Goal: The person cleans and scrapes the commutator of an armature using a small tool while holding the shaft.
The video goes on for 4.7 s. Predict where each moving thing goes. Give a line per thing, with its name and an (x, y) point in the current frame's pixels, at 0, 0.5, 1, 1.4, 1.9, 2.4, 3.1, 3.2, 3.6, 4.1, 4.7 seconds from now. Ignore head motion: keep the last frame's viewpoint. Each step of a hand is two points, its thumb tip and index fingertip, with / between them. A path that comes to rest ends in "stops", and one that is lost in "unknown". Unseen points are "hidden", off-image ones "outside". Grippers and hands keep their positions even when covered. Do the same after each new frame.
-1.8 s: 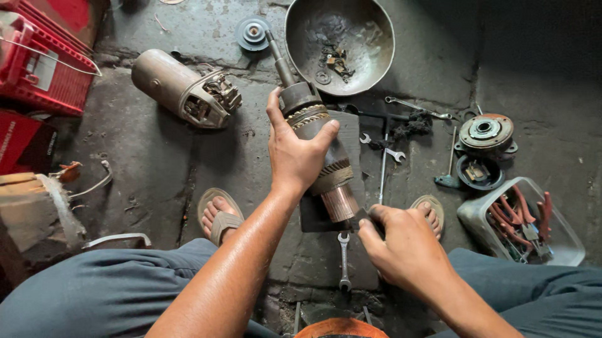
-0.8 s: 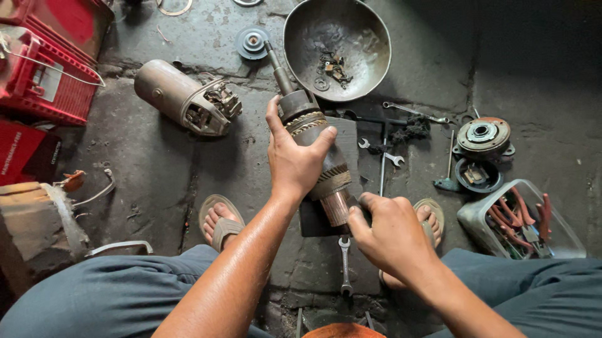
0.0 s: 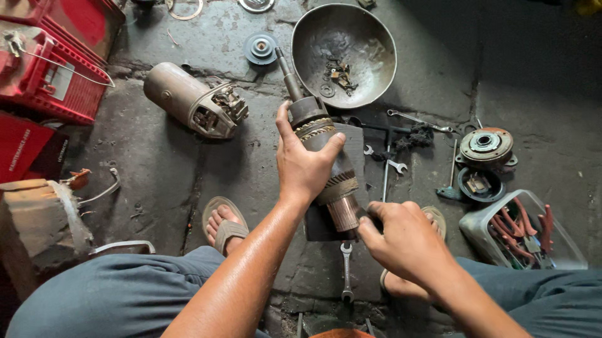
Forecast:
small dark scraping blade: (364, 215) (364, 208) (363, 204) (364, 208) (367, 213) (364, 211) (355, 212) (355, 210) (356, 201) (356, 200) (364, 220)
left hand: (341, 137)/(285, 100) (343, 138)/(288, 101) (345, 139)/(288, 102) (344, 138)/(286, 102) (344, 138)/(288, 101) (343, 138)/(288, 102) (344, 143)/(275, 108) stops
right hand: (363, 220)/(371, 209) (361, 211)/(367, 213) (360, 206)/(366, 203) (363, 216)/(370, 205) (364, 221)/(372, 213) (360, 214)/(366, 206) (352, 217)/(360, 216) (352, 216)/(360, 216) (354, 207)/(363, 212) (353, 205)/(363, 207) (363, 226)/(370, 222)

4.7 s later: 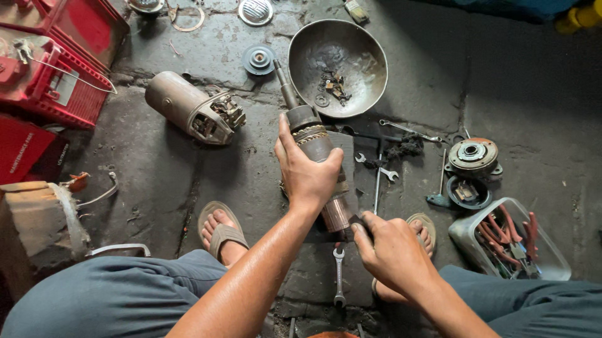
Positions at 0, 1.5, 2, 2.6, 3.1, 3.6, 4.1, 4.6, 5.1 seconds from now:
small dark scraping blade: (357, 222) (345, 245) (358, 226) (355, 216) (351, 205) (352, 212) (353, 210) (351, 204) (353, 213)
right hand: (356, 228)/(363, 224) (348, 258)/(359, 255) (363, 231)/(364, 227) (353, 224)/(359, 214) (350, 211)/(356, 211) (350, 217)/(359, 217) (350, 216)/(356, 214) (351, 208)/(356, 205) (353, 221)/(360, 212)

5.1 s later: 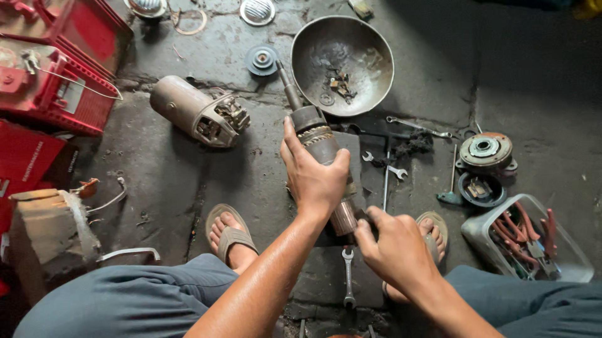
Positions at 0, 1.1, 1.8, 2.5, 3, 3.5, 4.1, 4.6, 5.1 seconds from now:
metal armature with copper commutator: (325, 162) (317, 161) (313, 158) (313, 159) (314, 154) (313, 164) (312, 166) (314, 169) (315, 170)
small dark scraping blade: (361, 217) hidden hidden hidden (372, 287) (370, 238) (354, 238) (355, 233) (348, 219)
left hand: (342, 151)/(281, 118) (335, 152)/(277, 120) (333, 151)/(274, 120) (333, 152)/(275, 123) (333, 148)/(273, 113) (334, 150)/(266, 117) (333, 155)/(268, 121) stops
right hand: (361, 225)/(369, 215) (374, 282)/(379, 277) (392, 310)/(390, 293) (393, 316)/(389, 297) (385, 285)/(388, 277) (369, 248)/(371, 240) (358, 245)/(363, 249) (354, 241)/(360, 242) (346, 225)/(354, 227)

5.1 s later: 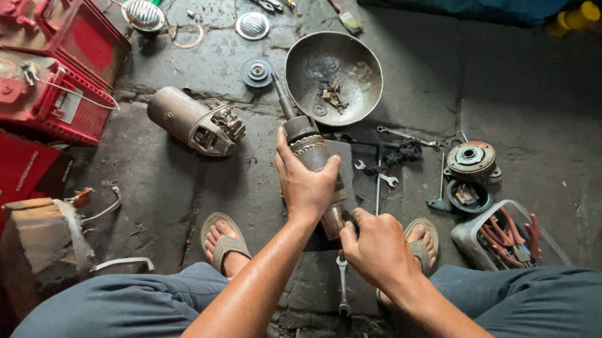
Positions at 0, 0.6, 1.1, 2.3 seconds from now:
small dark scraping blade: (348, 217) (346, 210) (352, 225) (351, 242)
right hand: (347, 223)/(354, 225) (344, 214)/(349, 215) (350, 232)/(359, 231) (351, 249)/(358, 245)

